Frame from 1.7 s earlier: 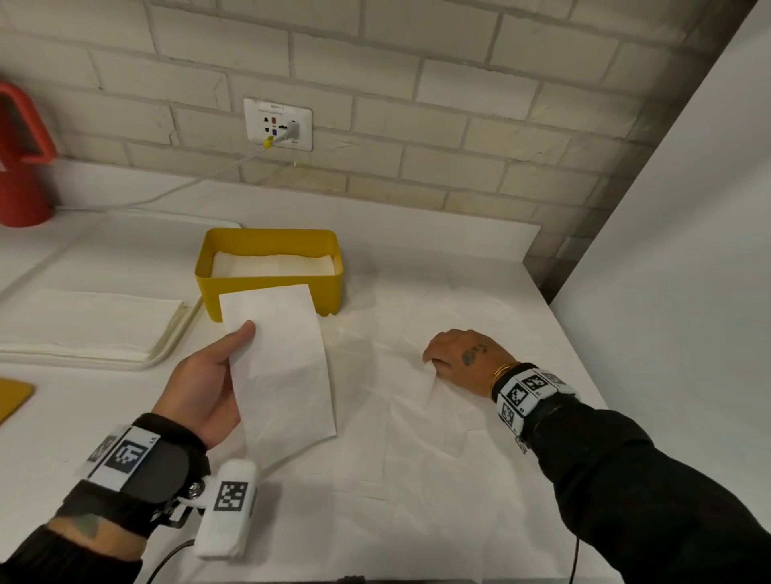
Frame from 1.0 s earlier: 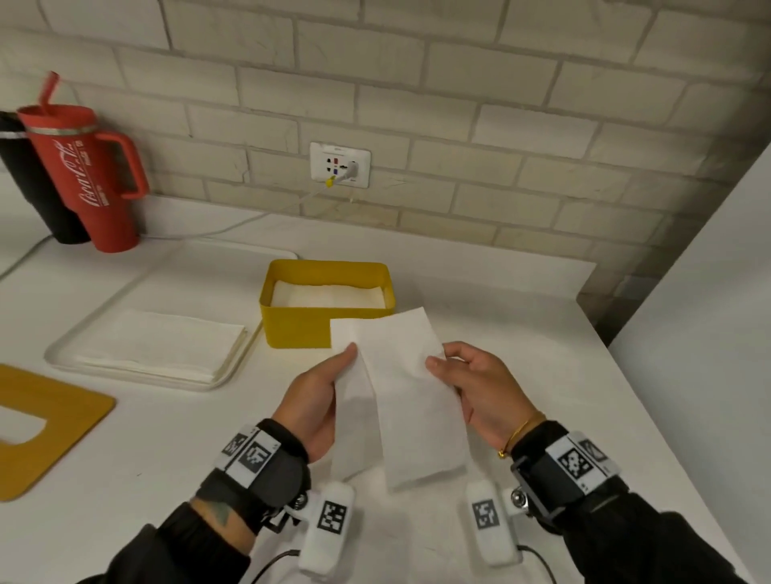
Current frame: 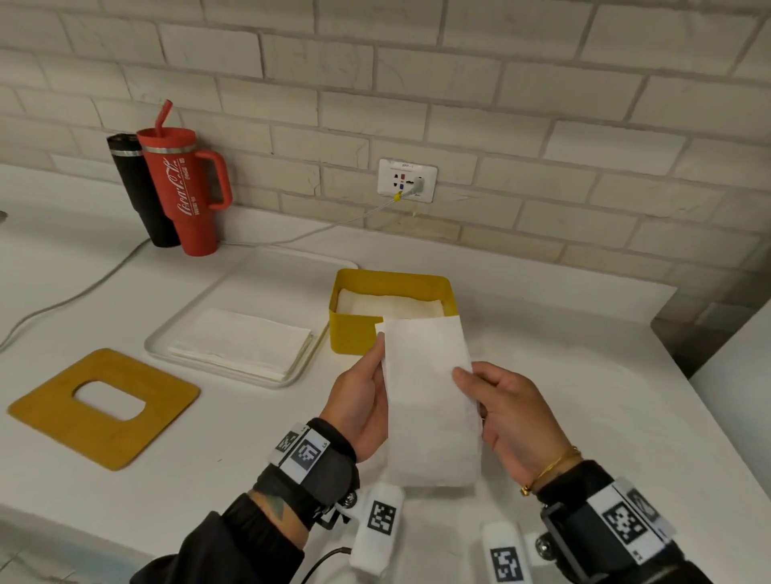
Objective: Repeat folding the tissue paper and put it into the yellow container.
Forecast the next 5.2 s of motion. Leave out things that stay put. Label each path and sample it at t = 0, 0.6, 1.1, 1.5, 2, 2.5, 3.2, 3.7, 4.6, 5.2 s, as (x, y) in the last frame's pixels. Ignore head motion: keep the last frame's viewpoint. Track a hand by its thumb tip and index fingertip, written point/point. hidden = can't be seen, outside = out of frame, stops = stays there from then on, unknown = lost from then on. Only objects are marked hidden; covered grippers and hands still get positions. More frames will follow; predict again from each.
stack of folded white tissues: (430, 401) (421, 396) (425, 395) (429, 363) (418, 368) (405, 376) (423, 407) (404, 417) (410, 416) (402, 381)
white tissue sheet: hidden hidden hidden hidden hidden (484, 377) (481, 382) (466, 399) (410, 416) hidden
left hand: (384, 337)/(422, 344) (364, 332)/(408, 339) (403, 345)/(421, 346) (414, 331)/(433, 330) (407, 325)/(416, 318) (392, 334)/(397, 331) (421, 348)/(438, 359) (404, 360)/(422, 369) (361, 345)/(409, 358) (381, 327)/(399, 327)
right hand: (457, 373)/(443, 373) (447, 370)/(434, 374) (448, 370)/(436, 371) (432, 388)/(436, 367) (483, 431)/(475, 414) (521, 362)/(505, 365) (491, 371)/(488, 343) (484, 379)/(479, 375) (430, 394)/(421, 396) (465, 420)/(474, 407)

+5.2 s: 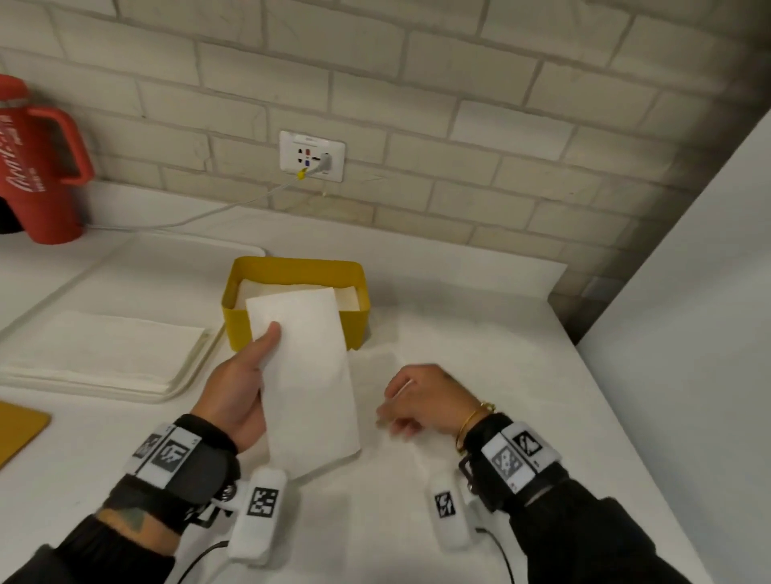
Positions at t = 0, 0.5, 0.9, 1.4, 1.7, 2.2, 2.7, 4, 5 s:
stack of folded white tissues: (306, 380) (318, 373) (311, 366) (325, 391) (309, 385) (340, 379) (339, 389) (322, 384) (298, 375)
white tissue sheet: hidden (409, 363) (409, 332) (370, 334) (353, 378) (343, 376) (339, 389) hidden hidden
left hand: (277, 324)/(302, 321) (290, 320)/(306, 317) (283, 316)/(300, 314) (312, 316)/(344, 321) (296, 315)/(334, 323) (302, 330)/(325, 329) (275, 313)/(327, 321) (310, 338)/(319, 320) (280, 330)/(291, 321)
right hand: (375, 413)/(385, 398) (411, 374)/(416, 352) (427, 323)/(425, 334) (390, 317)/(384, 304) (378, 356)/(374, 350) (361, 349)/(362, 350) (354, 350)/(346, 355) (340, 429)/(342, 404) (409, 344)/(434, 341)

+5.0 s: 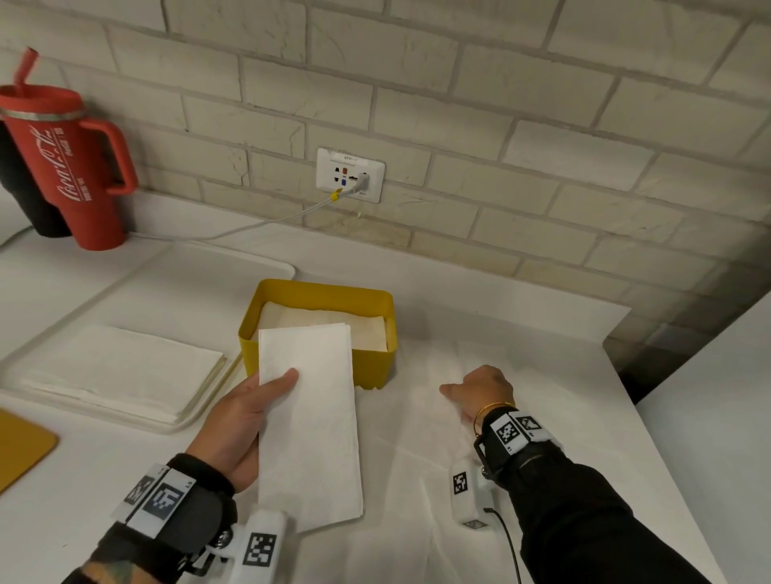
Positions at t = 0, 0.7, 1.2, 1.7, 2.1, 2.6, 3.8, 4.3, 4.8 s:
stack of folded white tissues: (310, 425) (317, 425) (323, 455) (305, 459) (290, 453) (337, 461) (339, 465) (336, 361) (327, 321)
white tissue sheet: (472, 365) (456, 364) (388, 450) (379, 452) (344, 471) (330, 472) hidden hidden hidden
left hand: (294, 373)/(309, 360) (303, 374)/(314, 358) (330, 395)/(348, 387) (295, 404)/(312, 391) (269, 384)/(315, 389) (262, 380)/(326, 383) (304, 377)/(332, 362) (252, 339)/(251, 346) (265, 292)/(262, 272)
right hand: (439, 387)/(467, 385) (457, 335)/(480, 295) (385, 410)/(416, 359) (391, 429)/(405, 429) (351, 434)/(354, 421) (343, 436)/(346, 430) (330, 487)/(332, 453) (390, 371)/(403, 348) (372, 301)/(383, 284)

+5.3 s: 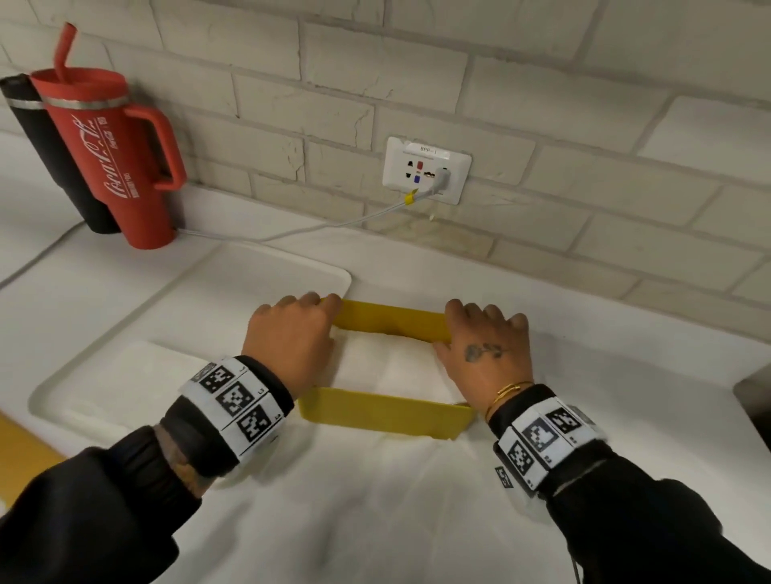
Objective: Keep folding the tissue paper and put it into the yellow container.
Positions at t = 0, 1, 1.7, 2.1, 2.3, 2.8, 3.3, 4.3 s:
stack of folded white tissues: (388, 365) (375, 367) (368, 388) (391, 453) stops
white tissue sheet: hidden hidden (421, 474) (421, 474) (399, 458) (392, 488) outside (279, 582)
left hand: (332, 331)/(333, 304) (312, 352)/(299, 385) (314, 324)/(304, 358) (296, 466)/(291, 489) (284, 530)/(279, 555) (370, 543)/(355, 445) (400, 538)/outside (261, 486)/(285, 466)
right hand: (444, 338)/(449, 321) (303, 402)/(326, 420) (399, 367)/(410, 365) (428, 444)/(443, 441) (407, 450)/(432, 422) (413, 421)/(436, 398) (484, 449)/(493, 414) outside/(459, 537)

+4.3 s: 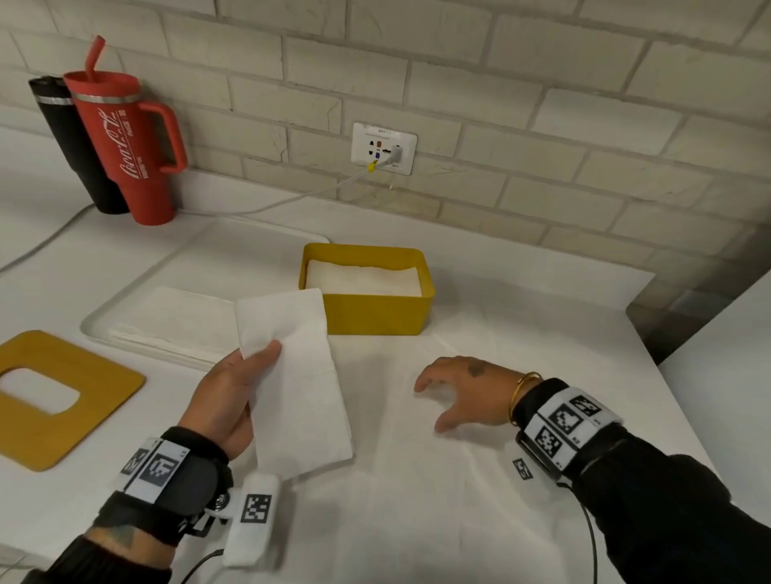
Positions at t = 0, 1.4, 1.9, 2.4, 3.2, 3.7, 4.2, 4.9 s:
white tissue sheet: (295, 383) (357, 385) (354, 384) (345, 364) (339, 339) (352, 370) (351, 364) (379, 365)
white tissue sheet: (434, 440) (437, 311) (417, 349) (424, 374) (418, 392) (417, 382) (424, 398) (436, 292)
left hand: (277, 343)/(292, 335) (325, 339)/(350, 343) (372, 354)/(357, 319) (349, 319)/(352, 305) (365, 343)/(357, 318) (383, 340)/(364, 311) (378, 337)/(370, 313) (363, 304)/(386, 310)
right hand: (431, 427)/(416, 392) (449, 296)/(447, 262) (442, 368)/(453, 349) (454, 380)/(452, 376) (436, 387)/(449, 386) (441, 349)/(434, 369) (441, 356)/(435, 353) (456, 283)/(465, 289)

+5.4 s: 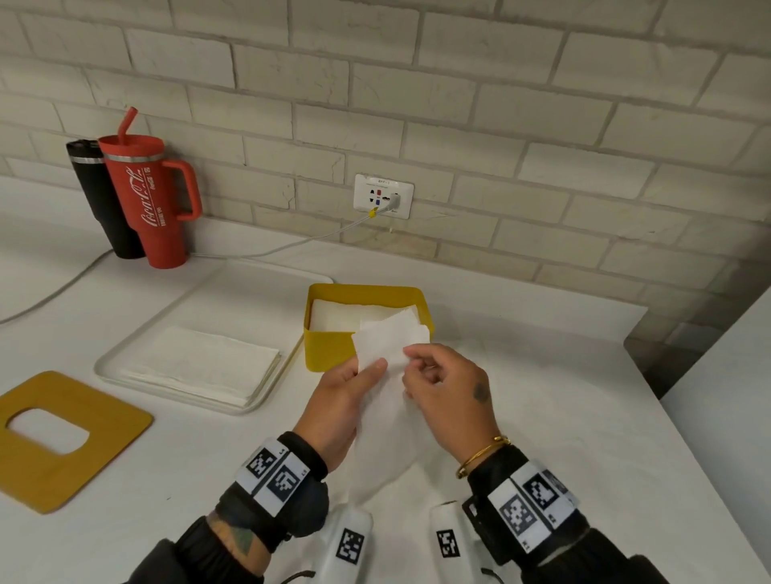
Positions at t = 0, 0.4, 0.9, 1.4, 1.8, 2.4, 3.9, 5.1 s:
white tissue sheet: (376, 409) (385, 418) (367, 373) (394, 386) (405, 378) (398, 375) (423, 505) (480, 450)
white tissue sheet: (395, 391) (415, 407) (434, 370) (406, 382) (407, 378) (398, 375) (423, 505) hidden
white tissue sheet: hidden hidden hidden hidden hidden hidden (506, 470) (519, 440)
left hand: (381, 359)/(398, 355) (396, 371)/(404, 374) (356, 332)/(374, 322) (364, 329)/(393, 326) (365, 329)/(395, 326) (376, 332)/(396, 328) (413, 470)/(412, 449) (493, 409)/(484, 398)
right hand: (409, 366)/(404, 349) (431, 340)/(434, 341) (456, 325)/(448, 327) (439, 317)/(430, 321) (438, 318)/(428, 319) (424, 337)/(437, 319) (531, 451)/(534, 449) (538, 405)/(534, 391)

